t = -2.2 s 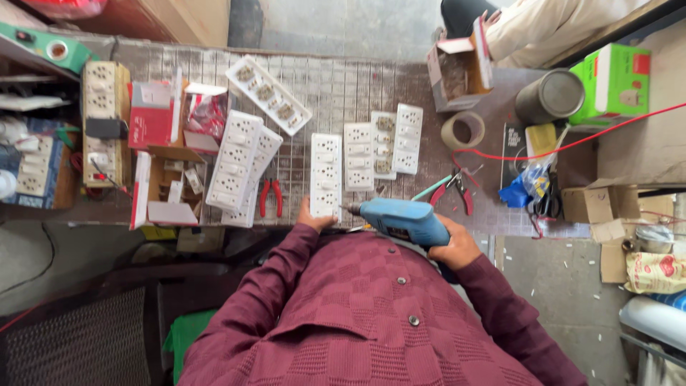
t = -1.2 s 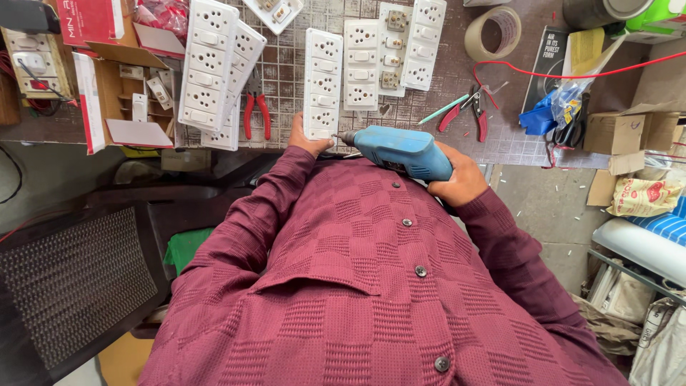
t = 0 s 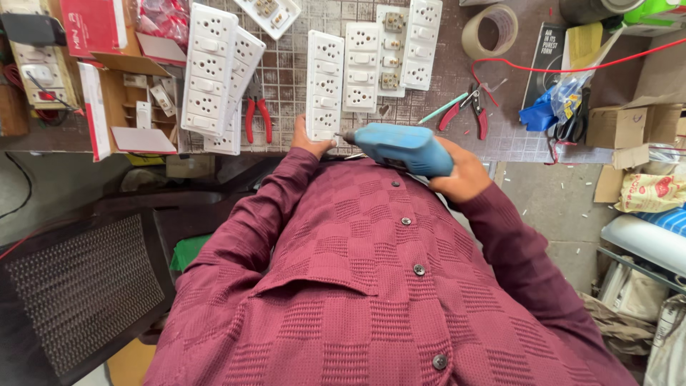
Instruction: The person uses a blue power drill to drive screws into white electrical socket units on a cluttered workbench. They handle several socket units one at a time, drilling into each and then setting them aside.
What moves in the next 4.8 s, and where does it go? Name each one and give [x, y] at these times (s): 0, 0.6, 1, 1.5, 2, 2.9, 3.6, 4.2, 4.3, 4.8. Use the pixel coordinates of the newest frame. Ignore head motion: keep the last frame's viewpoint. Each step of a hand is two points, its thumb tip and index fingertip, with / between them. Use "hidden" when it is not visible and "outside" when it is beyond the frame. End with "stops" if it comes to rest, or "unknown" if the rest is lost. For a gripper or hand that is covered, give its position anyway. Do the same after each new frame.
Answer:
blue power drill: [402, 148] [434, 158] [432, 141] [430, 133] [433, 139] [421, 140] [429, 139] [420, 131] stops
long white socket board: [325, 87] [357, 59] [366, 50] [369, 52] [404, 41] stops
long white socket board: [270, 11] [270, 11] [270, 11] [270, 11] [270, 11] [270, 11] [291, 21] [321, 101] [321, 102] [327, 98]
left hand: [334, 139]/[311, 112] [358, 115]/[342, 82] [361, 88]/[346, 59] [360, 84]/[356, 65] [382, 91]/[360, 58] outside outside [325, 85]/[319, 60] [324, 84]/[321, 62] [333, 75]/[327, 54]
right hand: [431, 183]/[425, 140] [445, 196]/[448, 173] [443, 180]/[450, 156] [445, 167]/[451, 134] [450, 176]/[452, 148] [435, 176]/[439, 148] [438, 184]/[451, 154] [435, 183]/[446, 142] [435, 183]/[449, 141] [437, 188]/[452, 147]

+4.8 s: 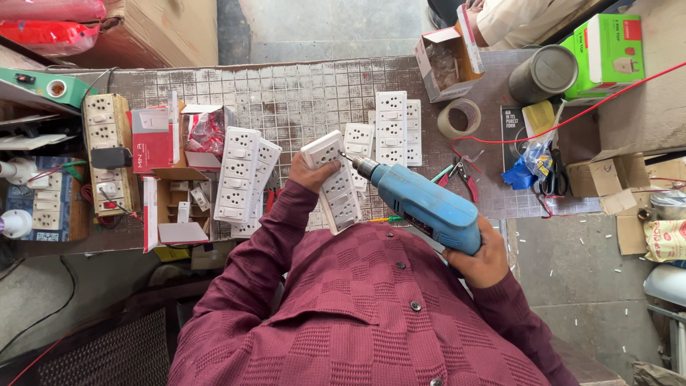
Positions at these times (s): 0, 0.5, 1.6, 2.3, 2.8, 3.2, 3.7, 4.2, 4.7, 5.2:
blue power drill: [423, 204] [424, 205] [413, 225] [411, 216] [400, 208] [398, 206] [397, 206] [394, 197] [388, 205] [387, 204]
long white socket board: [333, 182] [332, 182] [325, 197] [324, 191] [330, 194] [330, 193] [332, 191] [330, 192] [328, 198] [329, 197]
left hand: [338, 164]/[332, 148] [340, 166]/[333, 145] [335, 181]/[333, 160] [331, 176]/[321, 153] [334, 172]/[326, 162] [333, 171]/[325, 160] [335, 171]/[327, 161] [332, 176]/[320, 156] [330, 184]/[323, 161] [330, 182]/[323, 161]
right hand: [447, 253]/[453, 213] [446, 253]/[449, 219] [440, 260]/[446, 217] [437, 255]/[442, 212] [425, 245]/[430, 203] [422, 241]/[427, 199] [422, 237]/[424, 198] [417, 236]/[420, 193] [412, 240]/[415, 199] [412, 238]/[413, 199]

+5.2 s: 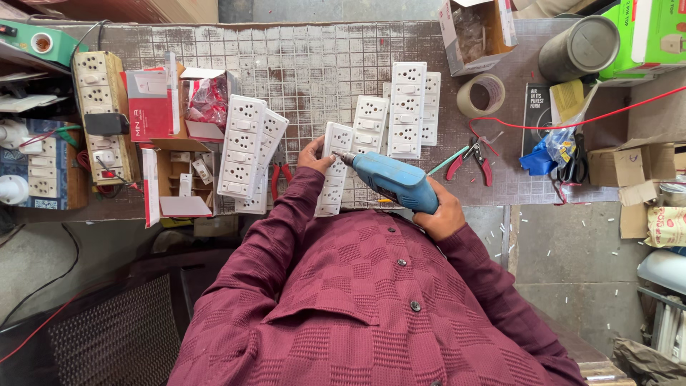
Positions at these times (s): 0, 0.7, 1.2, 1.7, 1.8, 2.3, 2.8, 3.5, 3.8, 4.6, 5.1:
blue power drill: [393, 180] [393, 174] [388, 179] [389, 177] [389, 177] [391, 176] [385, 181] [388, 177] [386, 177] [388, 166] [389, 185]
long white socket board: [333, 169] [324, 167] stops
left hand: [335, 154]/[329, 131] [330, 156]/[321, 141] [326, 155]/[317, 132] [329, 155]/[321, 133] [328, 155]/[320, 133] [329, 155]/[321, 133] [331, 152]/[323, 132] [330, 153]/[324, 132] [331, 154]/[324, 133] [332, 154]/[320, 129] [329, 171]/[321, 152]
right hand: [417, 216]/[420, 177] [416, 209]/[422, 170] [411, 215]/[416, 177] [411, 211]/[415, 172] [411, 212]/[415, 172] [413, 211]/[416, 171] [408, 208]/[407, 172] [411, 209]/[412, 171] [414, 206]/[409, 172] [413, 196]/[411, 158] [413, 216]/[416, 177]

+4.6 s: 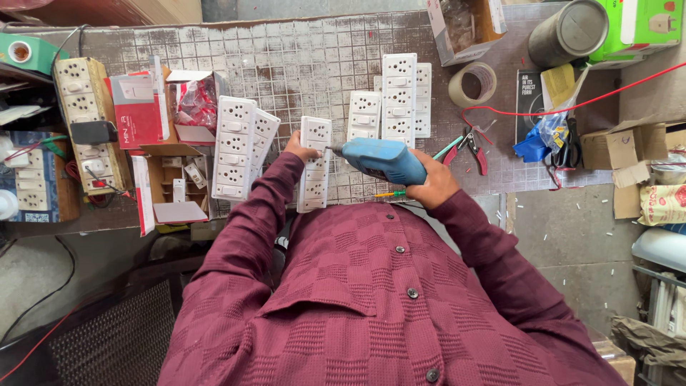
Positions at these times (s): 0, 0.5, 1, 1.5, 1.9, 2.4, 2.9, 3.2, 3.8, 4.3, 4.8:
blue power drill: [383, 160] [384, 179] [386, 186] [388, 183] [388, 184] [386, 182] [388, 173] [384, 174] [385, 175] [383, 173] [391, 176]
long white socket board: [314, 164] [313, 166] [311, 173] [313, 167] [314, 168] [313, 168] [317, 163] [323, 162] [323, 163] [327, 163] [329, 161]
left hand: [326, 151]/[312, 125] [324, 168]/[314, 148] [323, 173]/[321, 162] [325, 169]/[321, 156] [327, 170]/[323, 156] [326, 169]/[325, 156] [320, 160]/[309, 147] [327, 160]/[318, 150] [327, 162]/[321, 154] [329, 166]/[321, 157] [327, 175]/[322, 147]
right hand: [409, 189]/[406, 150] [410, 208]/[411, 169] [413, 220]/[413, 179] [415, 214]/[414, 174] [415, 212]/[413, 173] [412, 211]/[410, 171] [415, 207]/[414, 165] [410, 204]/[408, 165] [412, 205]/[408, 166] [415, 196]/[407, 160] [420, 203]/[416, 163]

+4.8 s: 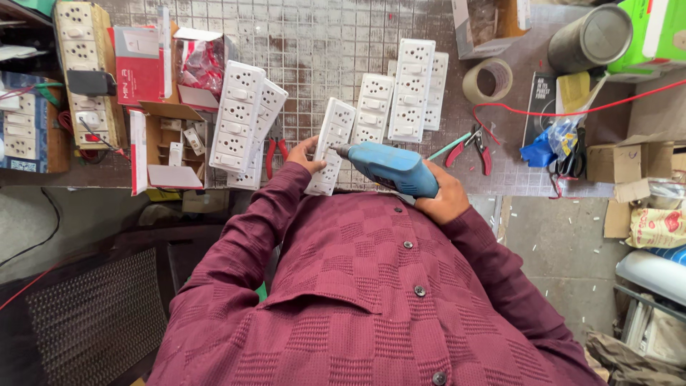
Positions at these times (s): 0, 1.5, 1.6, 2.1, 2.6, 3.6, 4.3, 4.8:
blue power drill: [392, 168] [384, 174] [384, 173] [397, 178] [393, 179] [388, 176] [390, 185] [390, 186]
long white socket board: [330, 147] [331, 144] [330, 144] [316, 147] [319, 148] [319, 151] [316, 146] [316, 146]
left hand: [327, 161]/[325, 133] [326, 159]/[321, 138] [325, 158]/[317, 138] [326, 166]/[318, 146] [330, 166]/[326, 145] [328, 171]/[324, 151] [327, 178]/[320, 160] [327, 179]/[320, 162]
right hand: [417, 198]/[419, 158] [407, 197]/[406, 158] [409, 198]/[405, 160] [423, 211]/[423, 174] [421, 209]/[418, 171] [412, 203]/[409, 167] [420, 214]/[413, 175] [418, 214]/[412, 173]

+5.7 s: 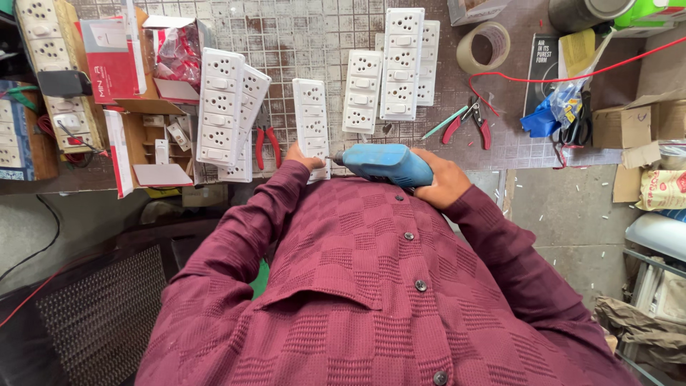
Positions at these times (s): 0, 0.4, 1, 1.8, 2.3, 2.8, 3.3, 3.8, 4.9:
blue power drill: [386, 164] [387, 160] [379, 163] [389, 161] [388, 167] [381, 168] [397, 165] [393, 178] [386, 172]
long white socket board: [312, 129] [312, 125] [316, 125] [319, 117] [319, 114] [320, 114] [315, 120] stops
left hand: [328, 160]/[321, 140] [315, 160]/[303, 148] [316, 161]/[309, 153] [321, 165]/[308, 136] [322, 165]/[310, 140] [319, 165]/[306, 142] [327, 170]/[308, 150] [328, 171]/[320, 151] [330, 170]/[320, 148]
right hand: [416, 191]/[408, 149] [422, 187]/[410, 145] [409, 185]/[398, 146] [424, 188]/[412, 147] [421, 194]/[410, 151] [411, 192]/[404, 152] [429, 195]/[422, 155] [420, 205]/[413, 167] [413, 195]/[410, 160]

